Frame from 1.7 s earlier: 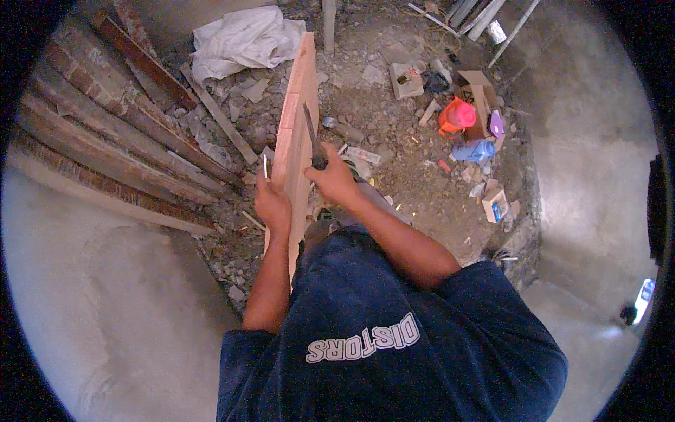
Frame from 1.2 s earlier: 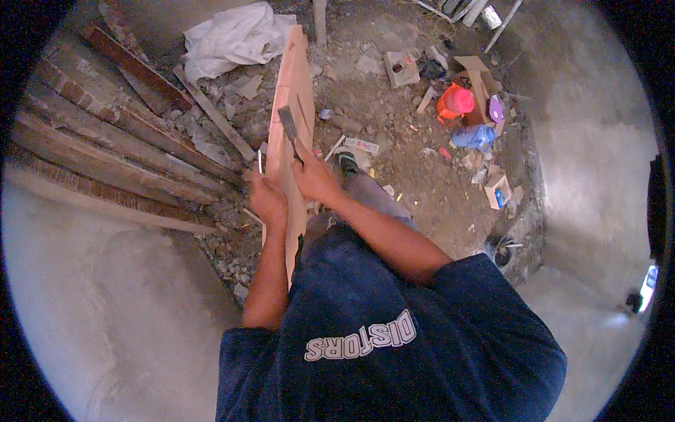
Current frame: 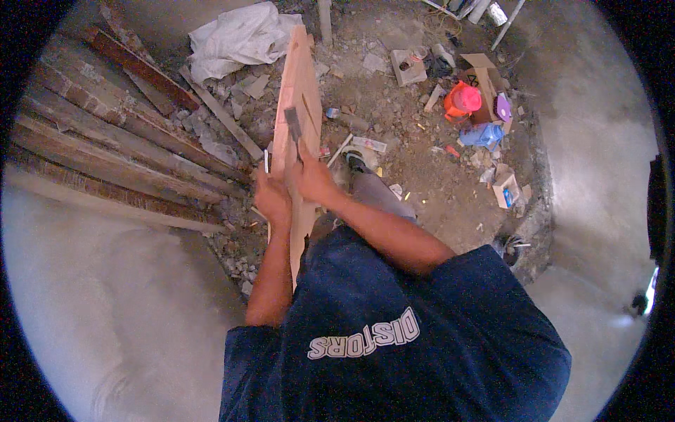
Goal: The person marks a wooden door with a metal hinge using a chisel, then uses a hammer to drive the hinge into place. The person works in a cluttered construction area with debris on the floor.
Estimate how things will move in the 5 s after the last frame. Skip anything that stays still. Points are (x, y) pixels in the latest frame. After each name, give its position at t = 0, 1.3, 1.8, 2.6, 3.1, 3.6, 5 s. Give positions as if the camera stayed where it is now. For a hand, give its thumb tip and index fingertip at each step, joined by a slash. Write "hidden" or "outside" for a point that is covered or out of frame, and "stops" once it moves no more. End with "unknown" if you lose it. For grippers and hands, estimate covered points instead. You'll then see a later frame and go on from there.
steel chisel with dark handle: (298, 146) (401, 159) (416, 169) (387, 143) (325, 149) (316, 157) (316, 155)
metal door hinge: (266, 160) (357, 167) (357, 129) (350, 117) (344, 107) stops
left hand: (272, 180)/(260, 164) (347, 179)/(339, 176) (349, 140)/(347, 143) (326, 145)/(310, 140) (303, 136)/(274, 140) (305, 133)/(278, 141) (297, 127)/(279, 138)
right hand: (296, 166)/(301, 143) (392, 169)/(393, 171) (405, 178)/(408, 178) (389, 152)/(387, 144) (327, 156)/(323, 153) (320, 165)/(317, 163) (315, 159)/(314, 160)

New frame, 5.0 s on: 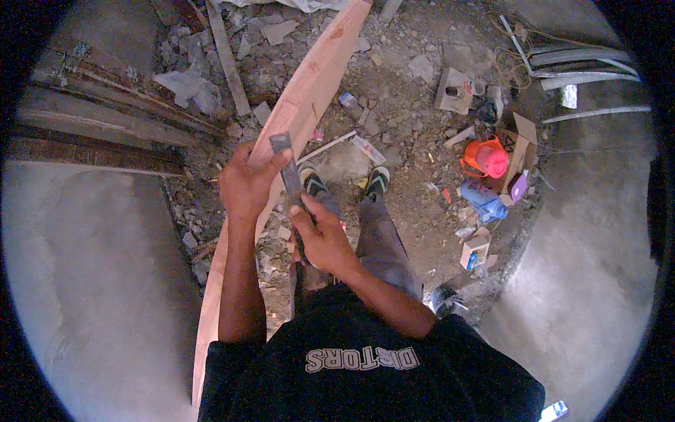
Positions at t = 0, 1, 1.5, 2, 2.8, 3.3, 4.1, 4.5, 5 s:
steel chisel with dark handle: (296, 198) (303, 193) (298, 192) (306, 189) (307, 185) (317, 183) (331, 168) (333, 169) (337, 143)
left hand: (287, 155)/(261, 148) (288, 149)/(258, 138) (285, 144)/(261, 139) (289, 142)/(258, 136) (289, 135)/(258, 134) (298, 133)/(265, 128) (297, 125)/(264, 130) (302, 128)/(267, 123) (305, 120)/(261, 119)
right hand: (292, 210)/(293, 197) (301, 206)/(300, 188) (294, 203)/(291, 197) (304, 202)/(304, 188) (304, 199)/(304, 185) (316, 193)/(311, 184) (330, 178)/(322, 177) (336, 176)/(326, 175) (338, 151)/(336, 155)

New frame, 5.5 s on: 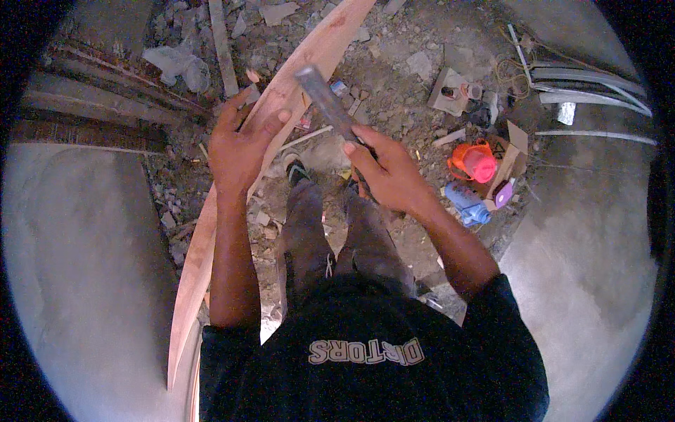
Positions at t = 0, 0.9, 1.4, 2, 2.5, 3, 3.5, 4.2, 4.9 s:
steel chisel with dark handle: (347, 132) (323, 171) (318, 167) (330, 155) (340, 136) (322, 141) (298, 201) (284, 185) (303, 165)
left hand: (287, 112)/(249, 93) (276, 136)/(247, 138) (284, 134)/(248, 141) (289, 143)/(244, 152) (292, 143)/(241, 150) (282, 143)/(243, 152) (282, 163)/(238, 148) (271, 150)/(236, 148) (269, 144)/(234, 146)
right hand: (348, 151)/(344, 134) (325, 177)/(324, 188) (316, 172)/(316, 183) (331, 161)/(340, 175) (343, 142)/(357, 152) (323, 147)/(338, 157) (296, 204)/(298, 212) (279, 191)/(287, 203) (298, 174)/(305, 184)

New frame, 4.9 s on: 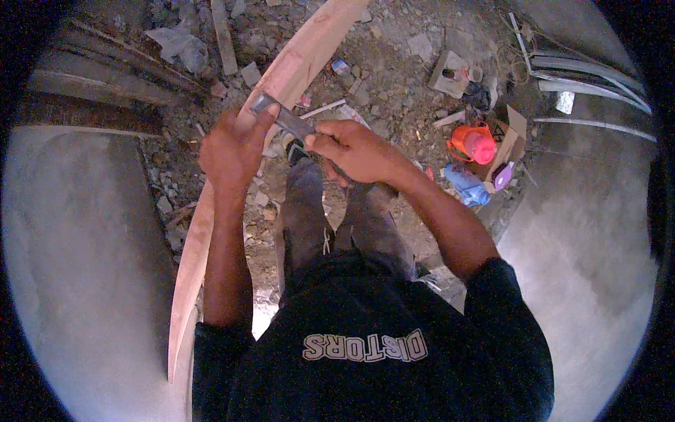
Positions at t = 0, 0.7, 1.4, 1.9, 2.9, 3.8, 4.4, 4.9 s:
steel chisel with dark handle: (313, 135) (320, 119) (320, 118) (316, 156) (322, 136) (322, 119) (381, 145) (397, 167)
left hand: (278, 115)/(238, 119) (282, 102)/(240, 112) (197, 113)/(205, 103) (269, 117)/(227, 101) (280, 136)/(236, 130) (270, 128)/(238, 118) (275, 72)/(255, 81) (310, 148)/(302, 125)
right hand: (309, 143)/(314, 155) (316, 127)/(328, 142) (317, 139)/(323, 129) (316, 161)/(315, 170) (319, 149)/(314, 149) (325, 130)/(313, 106) (379, 139)/(382, 121) (393, 169)/(393, 161)

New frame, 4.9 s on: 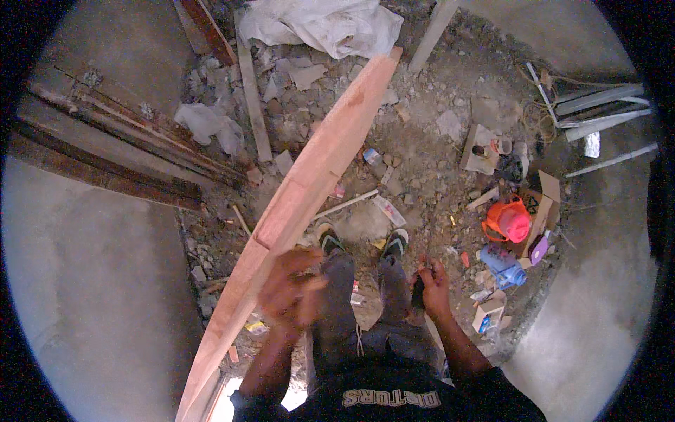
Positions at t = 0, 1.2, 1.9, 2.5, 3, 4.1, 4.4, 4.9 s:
steel chisel with dark handle: (424, 266) (333, 256) (233, 276) (253, 171) hidden hidden hidden (261, 176)
metal door hinge: (387, 175) (380, 190) (340, 243) (307, 194) (301, 187) (307, 193) (309, 192) (298, 203)
left hand: (319, 276)/(313, 251) (350, 250)/(352, 262) (254, 274)/(257, 276) (276, 185)/(254, 186) (277, 189)/(257, 191) (287, 196)/(270, 195) (288, 196)/(262, 187) (288, 197)/(263, 205)
right hand: (420, 269)/(420, 259) (398, 185)/(397, 185) (334, 262)/(337, 228) (299, 206)/(307, 188) (295, 198)/(301, 185) (298, 201)/(305, 186) (308, 187)/(312, 177) (312, 191)/(317, 165)

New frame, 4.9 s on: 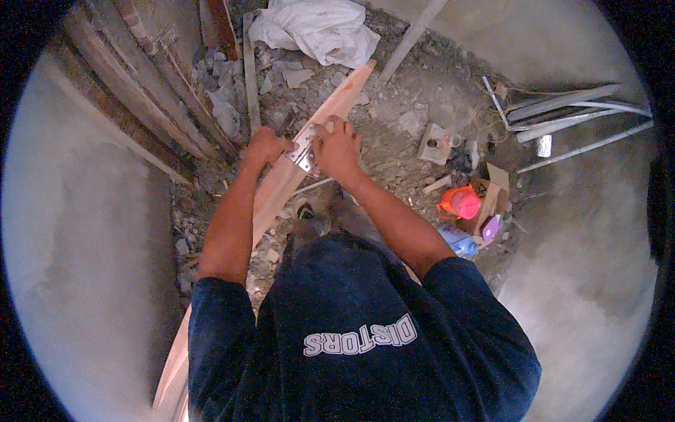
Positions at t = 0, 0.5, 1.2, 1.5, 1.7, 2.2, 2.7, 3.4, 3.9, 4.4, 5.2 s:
right hand: (317, 139)/(321, 124) (309, 144)/(318, 126) (313, 145)/(327, 123) (310, 143)/(322, 123) (306, 149)/(319, 128) (298, 153)/(310, 148) (298, 152)/(321, 140) (280, 190)/(292, 156) (279, 195)/(282, 171) (304, 141)/(308, 140) (304, 143)/(304, 147)

